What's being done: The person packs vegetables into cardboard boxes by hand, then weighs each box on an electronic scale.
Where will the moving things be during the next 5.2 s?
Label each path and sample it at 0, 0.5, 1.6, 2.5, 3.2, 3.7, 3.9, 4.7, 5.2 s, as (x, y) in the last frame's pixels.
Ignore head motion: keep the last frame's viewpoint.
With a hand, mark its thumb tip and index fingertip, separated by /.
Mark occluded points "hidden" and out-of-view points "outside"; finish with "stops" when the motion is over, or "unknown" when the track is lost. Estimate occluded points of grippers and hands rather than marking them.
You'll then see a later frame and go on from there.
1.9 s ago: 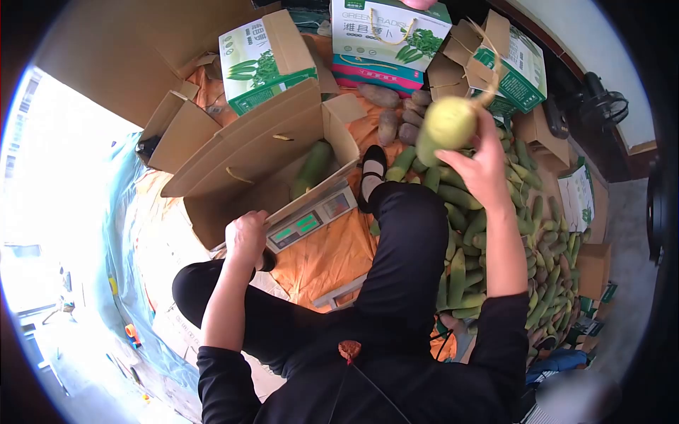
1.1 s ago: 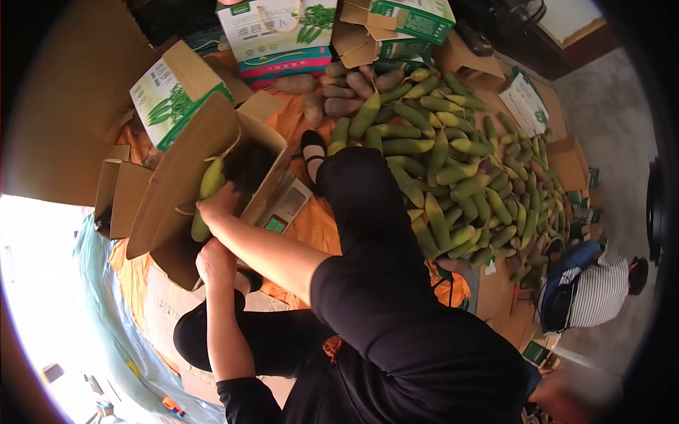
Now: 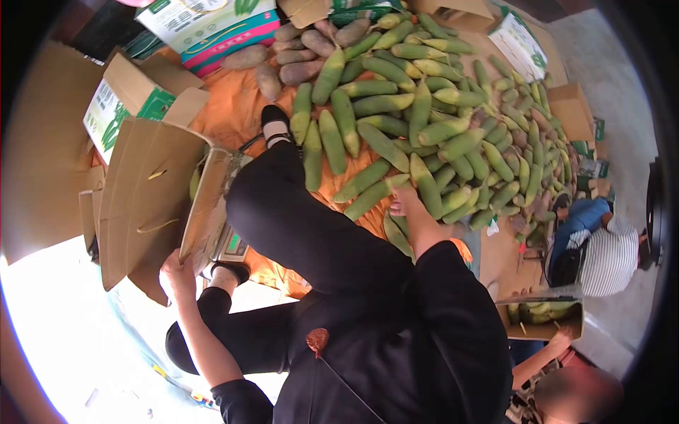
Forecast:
green radish: (375, 196) (386, 179) (181, 202) stops
green radish: hidden hidden hidden (371, 208) (371, 167) (342, 78) (209, 68) hidden hidden
left hand: (189, 256)/(185, 253) (190, 258)/(189, 253) (188, 257)/(184, 257) (188, 257)/(184, 254) (189, 260)/(188, 254) (186, 259)/(182, 256) (185, 259)/(181, 257) (187, 260)/(178, 254) (180, 266)/(163, 250)
right hand: (391, 186)/(394, 193) (375, 179)/(384, 175) (155, 218)/(150, 188) (375, 207)/(380, 206) (366, 157)/(375, 159) (310, 99)/(327, 63) (129, 160)/(109, 102) (322, 110)/(324, 97) (355, 162)/(358, 154)

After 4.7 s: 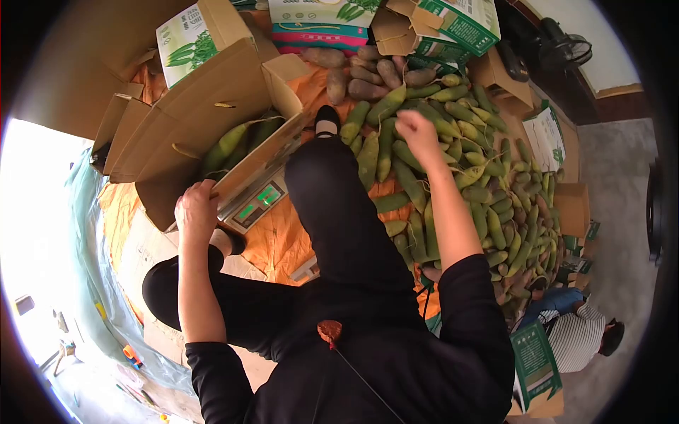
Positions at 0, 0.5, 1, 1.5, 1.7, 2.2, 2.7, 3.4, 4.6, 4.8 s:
green radish with long root: hidden hidden hidden (406, 141) (399, 97) (217, 136) (199, 177) stops
left hand: (217, 198)/(212, 189) (210, 199)/(201, 176) (207, 203)/(197, 184) (201, 207)/(197, 197) (196, 208)/(199, 207) (194, 208)/(198, 206) (202, 204)/(199, 201) (198, 196)/(190, 187) (193, 181)/(191, 177) (195, 179)/(194, 174)
right hand: (396, 125)/(399, 117) (388, 183)/(391, 178) (363, 150)/(373, 148) (387, 152)/(400, 145) (403, 101)/(417, 84) (206, 134)/(215, 122) (363, 72)/(362, 66) (396, 212)/(397, 212) (443, 166)/(446, 166) (443, 164)/(444, 165)

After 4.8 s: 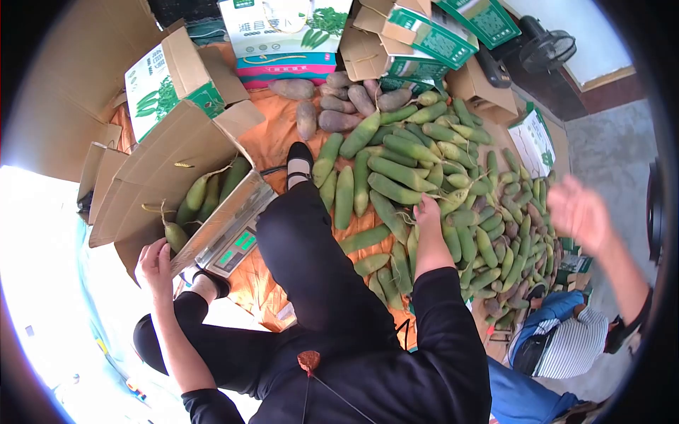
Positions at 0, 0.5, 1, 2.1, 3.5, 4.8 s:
green radish: (395, 190) (397, 190) (402, 185) (213, 193) stops
left hand: (163, 246)/(162, 240) (166, 247)/(164, 245) (167, 252)/(163, 249) (157, 261)/(152, 253) (317, 262)/(313, 247) (344, 339)/(354, 319)
right hand: (423, 192)/(425, 193) (426, 196)/(427, 197) (422, 168)/(425, 166) (229, 138)/(233, 127) (364, 260)/(364, 255) (382, 257)/(381, 258)

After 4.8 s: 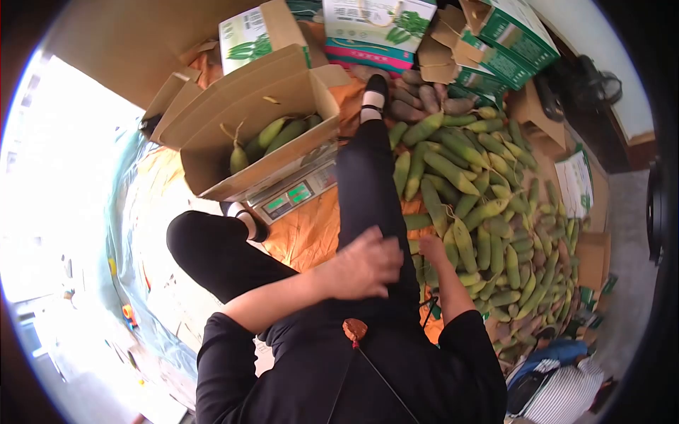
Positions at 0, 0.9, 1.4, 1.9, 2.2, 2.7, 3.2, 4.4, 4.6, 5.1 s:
long green radish: (464, 244) (464, 244) (464, 244) (464, 244) (464, 244) (461, 237) (471, 159) (286, 150) stops
left hand: (377, 281)/(393, 261) (205, 204)/(205, 192) (168, 164)/(155, 155) (179, 166)/(168, 159) (184, 166)/(171, 161) (191, 170)/(175, 165) (199, 178)/(182, 167) (195, 176)/(182, 168) (194, 176)/(179, 169) (191, 179)/(176, 175)
right hand: (419, 242)/(418, 244) (429, 222)/(428, 220) (402, 77)/(400, 79) (451, 129)/(451, 129) (459, 212)/(464, 205) (454, 240)/(464, 220) (464, 157)/(480, 135) (442, 142)/(445, 131) (451, 193)/(455, 187) (454, 188)/(465, 171)

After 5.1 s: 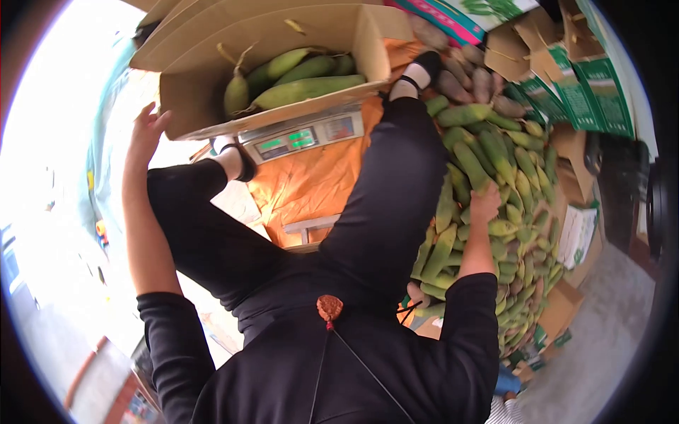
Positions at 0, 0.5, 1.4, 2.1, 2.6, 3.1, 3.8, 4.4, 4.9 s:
open cardboard box with rope handles: (267, 66) (267, 66) (258, 61) (252, 61) (249, 64) (251, 65) (138, 105) (157, 312) (172, 337)
long green radish: (472, 169) (465, 169) (279, 53) (227, 88) (244, 84) stops
left hand: (169, 112)/(154, 103) (168, 111)/(156, 103) (175, 110)/(162, 99) (175, 113)/(164, 102) (174, 108)/(167, 105) (176, 105)/(172, 114) (124, 171)/(128, 174) (182, 336)/(184, 339) (218, 356)/(219, 359)
right hand: (473, 194)/(491, 182) (464, 193)/(482, 181) (346, 62)/(344, 31) (255, 85)/(252, 72) (350, 30)/(384, 36) (365, 45)/(379, 40) (194, 21)/(215, 11) (173, 258)/(178, 249) (159, 280)/(165, 270)

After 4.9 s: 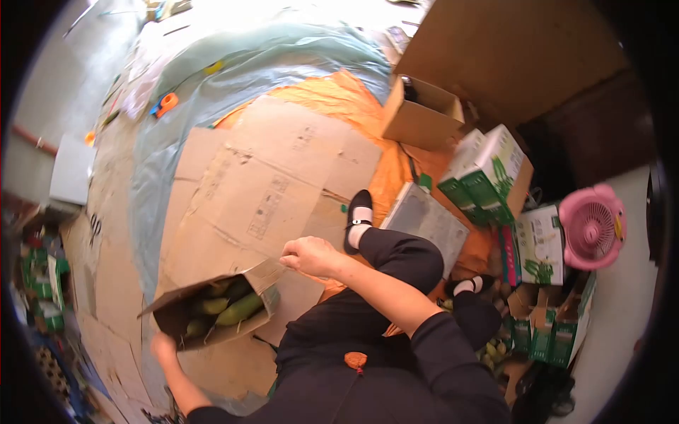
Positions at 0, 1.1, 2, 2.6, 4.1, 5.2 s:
green and white cardboard box: (571, 323) (571, 323) (577, 319) (567, 332) (465, 225) (470, 234)
left hand: (172, 336)/(168, 338) (270, 296)/(266, 284) (478, 230)/(484, 224) (481, 270)/(482, 268) (455, 248)/(461, 247) (448, 249)/(451, 246)
right hand: (284, 262)/(290, 258) (527, 284)/(526, 283) (570, 317)/(567, 344) (564, 373)/(563, 379) (515, 267)/(513, 260) (429, 361)/(437, 362)

